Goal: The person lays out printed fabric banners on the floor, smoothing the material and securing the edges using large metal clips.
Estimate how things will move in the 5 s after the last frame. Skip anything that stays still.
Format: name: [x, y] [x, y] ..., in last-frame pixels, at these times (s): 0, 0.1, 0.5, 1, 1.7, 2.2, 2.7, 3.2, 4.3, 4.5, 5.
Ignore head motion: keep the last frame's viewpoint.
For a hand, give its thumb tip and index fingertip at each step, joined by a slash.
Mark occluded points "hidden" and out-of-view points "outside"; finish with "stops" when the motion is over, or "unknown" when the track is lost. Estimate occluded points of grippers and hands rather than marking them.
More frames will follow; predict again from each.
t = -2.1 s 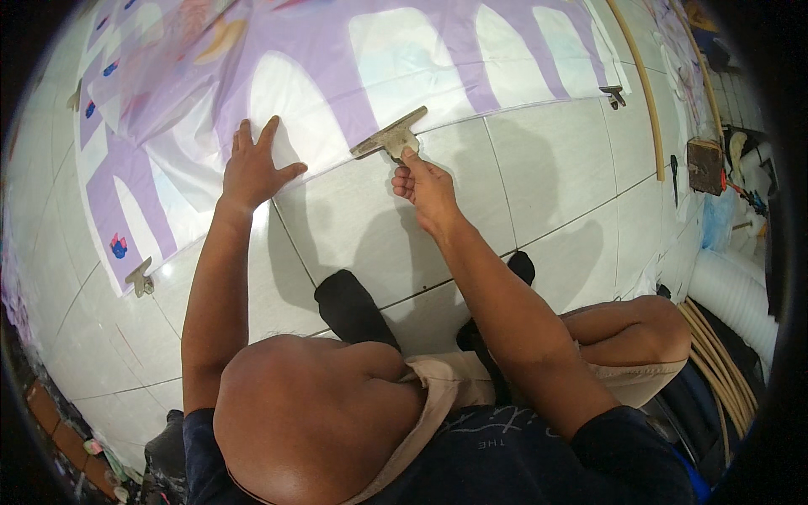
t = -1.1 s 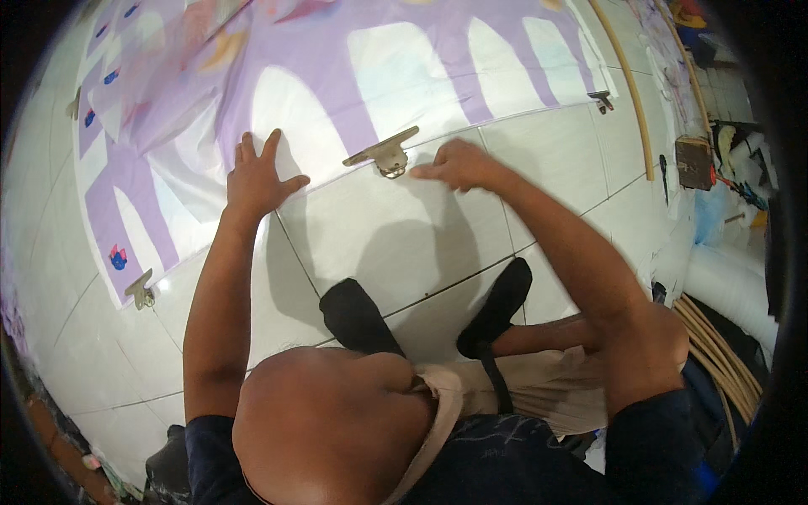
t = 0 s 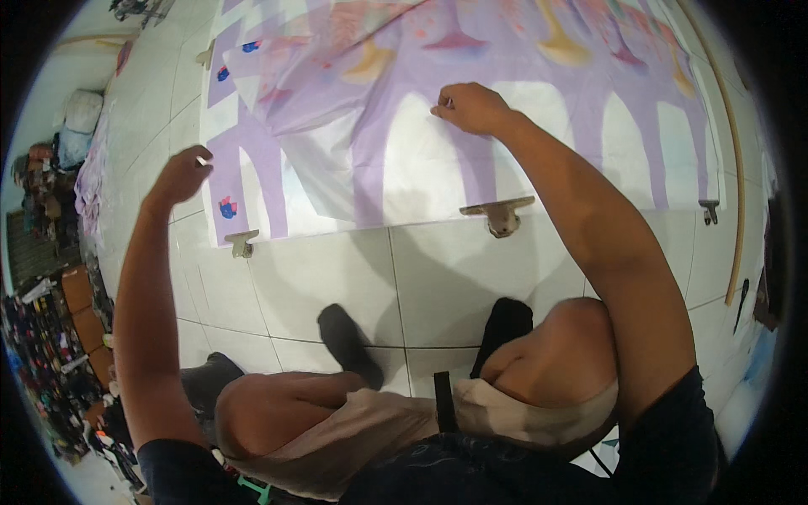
purple printed fabric banner: [442, 69] [442, 69] [426, 31] [438, 28] [334, 82] [308, 79] [311, 87] [290, 109] [291, 85] [261, 95] [260, 87]
left hand: [214, 161]/[213, 151] [218, 186]/[218, 178] [289, 138]/[290, 135] [266, 100]/[277, 89] [210, 167]/[219, 156] [223, 177]/[235, 170] [235, 200]/[245, 192] [216, 206]/[220, 205] [237, 173]/[243, 176] [204, 163]/[212, 158] [206, 160]/[208, 161]
right hand: [446, 107]/[455, 102] [437, 109]/[445, 104] [508, 150]/[515, 141] [540, 190]/[550, 182] [546, 202]/[559, 189] [500, 185]/[511, 170] [490, 165]/[500, 150] [508, 157]/[521, 145] [341, 150]/[351, 118] [337, 147]/[348, 115] [328, 132]/[337, 99]

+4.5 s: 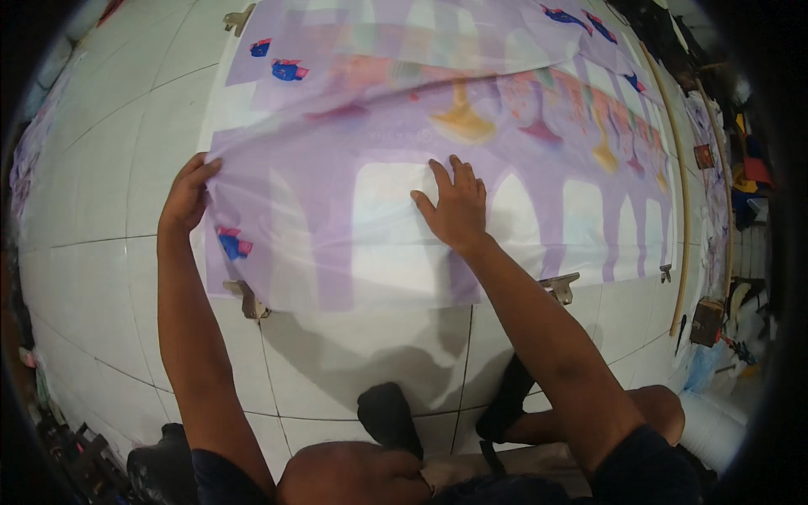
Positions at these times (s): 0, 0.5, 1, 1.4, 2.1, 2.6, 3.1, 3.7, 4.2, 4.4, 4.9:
purple printed fabric banner: [461, 114] [462, 100] [458, 112] [461, 109] [457, 120] [455, 125] [444, 142] [438, 153] [440, 152] [443, 147] [449, 134]
left hand: [220, 161]/[225, 157] [215, 158]/[209, 160] [208, 228]/[207, 230] [196, 197]/[194, 201] [200, 208]/[189, 204] [199, 203]/[187, 202] [201, 227]/[187, 220] [201, 223]/[194, 223] [200, 225]/[194, 226] [203, 225]/[196, 225] [217, 249]/[205, 238]
right hand: [416, 195]/[437, 163] [410, 174]/[429, 141] [471, 227]/[491, 194] [458, 229]/[474, 194] [471, 241]/[488, 209] [510, 257]/[530, 234] [514, 255]/[533, 232] [506, 249]/[524, 224] [364, 280]/[359, 254] stops

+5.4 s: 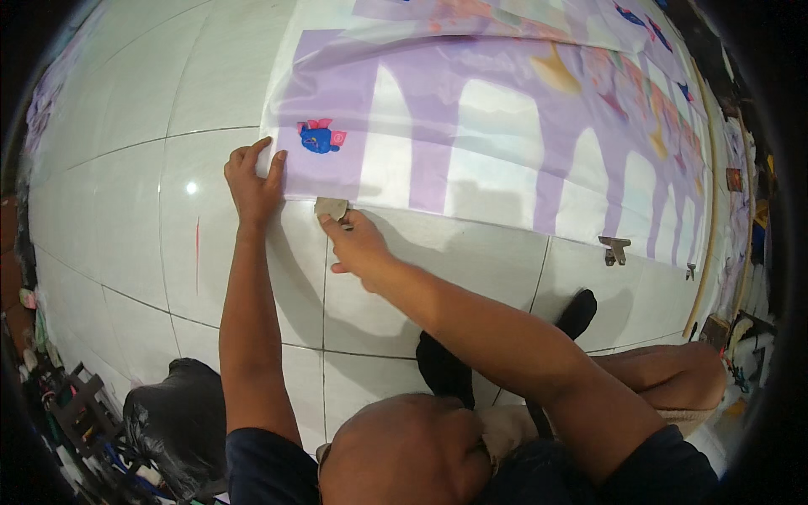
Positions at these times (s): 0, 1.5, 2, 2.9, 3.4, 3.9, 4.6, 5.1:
left hand: [281, 155]/[269, 140] [282, 157]/[267, 141] [283, 156]/[267, 140] [232, 162]/[224, 147] [435, 411]/[394, 356] outside unknown
right hand: [321, 215]/[332, 227] [337, 224]/[338, 234] [327, 214]/[327, 226] [624, 292]/[619, 244] [649, 347]/[647, 324] [619, 413]/[610, 399] unknown

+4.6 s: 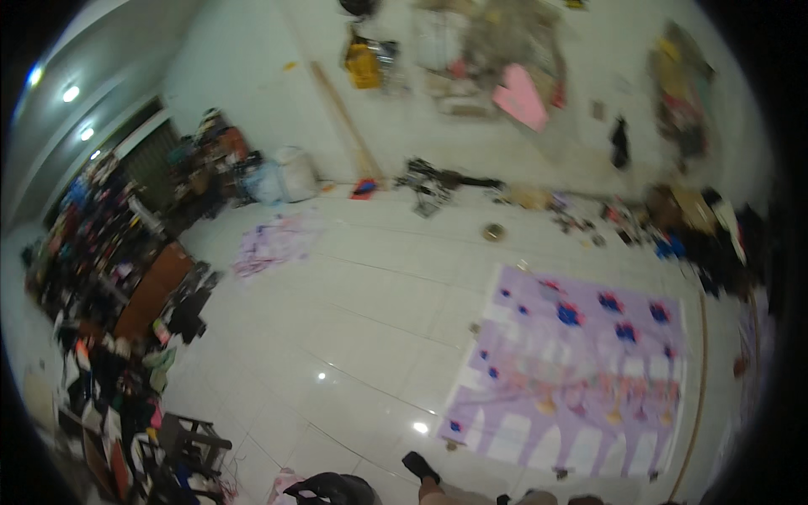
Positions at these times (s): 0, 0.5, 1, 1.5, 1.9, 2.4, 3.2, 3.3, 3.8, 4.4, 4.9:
purple printed fabric banner: [574, 372] [574, 372] [574, 372] [574, 372] [574, 372] [574, 372] [574, 372] [574, 372] [558, 392] [561, 381] [560, 377]
left hand: outside [289, 453]/[291, 452] [305, 396]/[307, 398] [304, 338]/[306, 342] [302, 296]/[305, 302] [345, 258]/[349, 259] [442, 255]/[442, 256] [477, 257]/[480, 258] [530, 294]/[536, 288] [523, 273]/[526, 273] [512, 271]/[515, 268]
right hand: outside [502, 483]/[499, 476] [459, 422]/[459, 429] [440, 348]/[438, 359] [381, 348]/[382, 353] [374, 275]/[380, 285] [434, 273]/[428, 280] [453, 285]/[451, 292] [463, 289]/[465, 295] [458, 372]/[453, 374] [464, 375]/[463, 386]

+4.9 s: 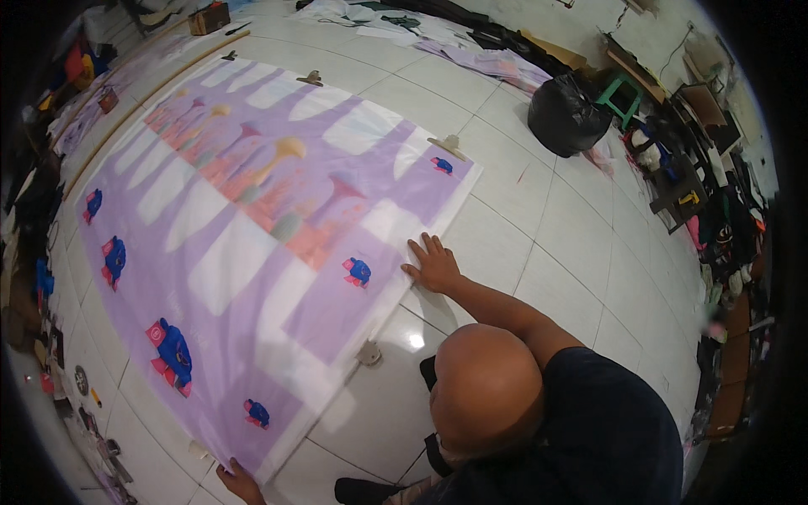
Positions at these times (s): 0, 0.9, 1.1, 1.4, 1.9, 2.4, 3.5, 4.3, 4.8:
large metal clip: [369, 353] [369, 353] [369, 353] [369, 353] [369, 353] [369, 353] [375, 342] [390, 412] [395, 423]
purple printed fabric banner: [240, 215] [248, 224] [255, 224] [259, 232] [261, 261] [258, 267] stops
left hand: [229, 459]/[219, 460] [216, 467]/[215, 472] [222, 465]/[221, 470] [223, 466]/[222, 470] [228, 462]/[224, 466] [259, 439]/[231, 429] [279, 437]/[249, 425] [269, 443]/[242, 428] [315, 404]/[304, 387]
right hand: [407, 265]/[415, 242] [435, 226]/[438, 202] [436, 240]/[435, 217] [410, 291]/[400, 267] [406, 314]/[385, 303] [403, 322]/[379, 306] [398, 327]/[400, 310] [395, 408]/[412, 407] [393, 300]/[383, 290]

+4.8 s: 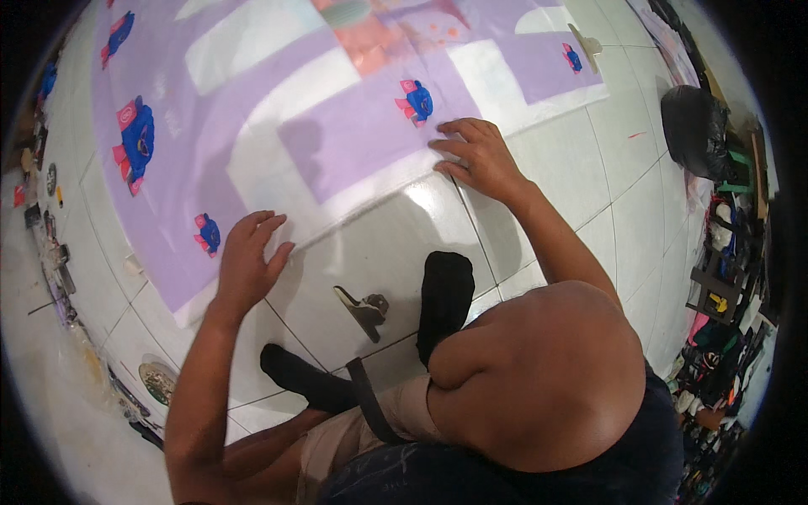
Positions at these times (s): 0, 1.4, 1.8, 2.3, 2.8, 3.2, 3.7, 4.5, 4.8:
purple printed fabric banner: [303, 82] [311, 121] [311, 124] [312, 70] [321, 23] stops
left hand: [282, 248]/[278, 221] [277, 220]/[277, 213] [286, 239]/[288, 226] [292, 250]/[284, 233] [307, 202]/[281, 170] unknown
right hand: [446, 162]/[441, 142] [451, 141]/[451, 133] [454, 157]/[450, 148] [441, 187]/[439, 164] [428, 192]/[430, 166] [480, 155]/[494, 128] [499, 133]/[514, 113] [551, 115]/[562, 106] [568, 93]/[579, 89]

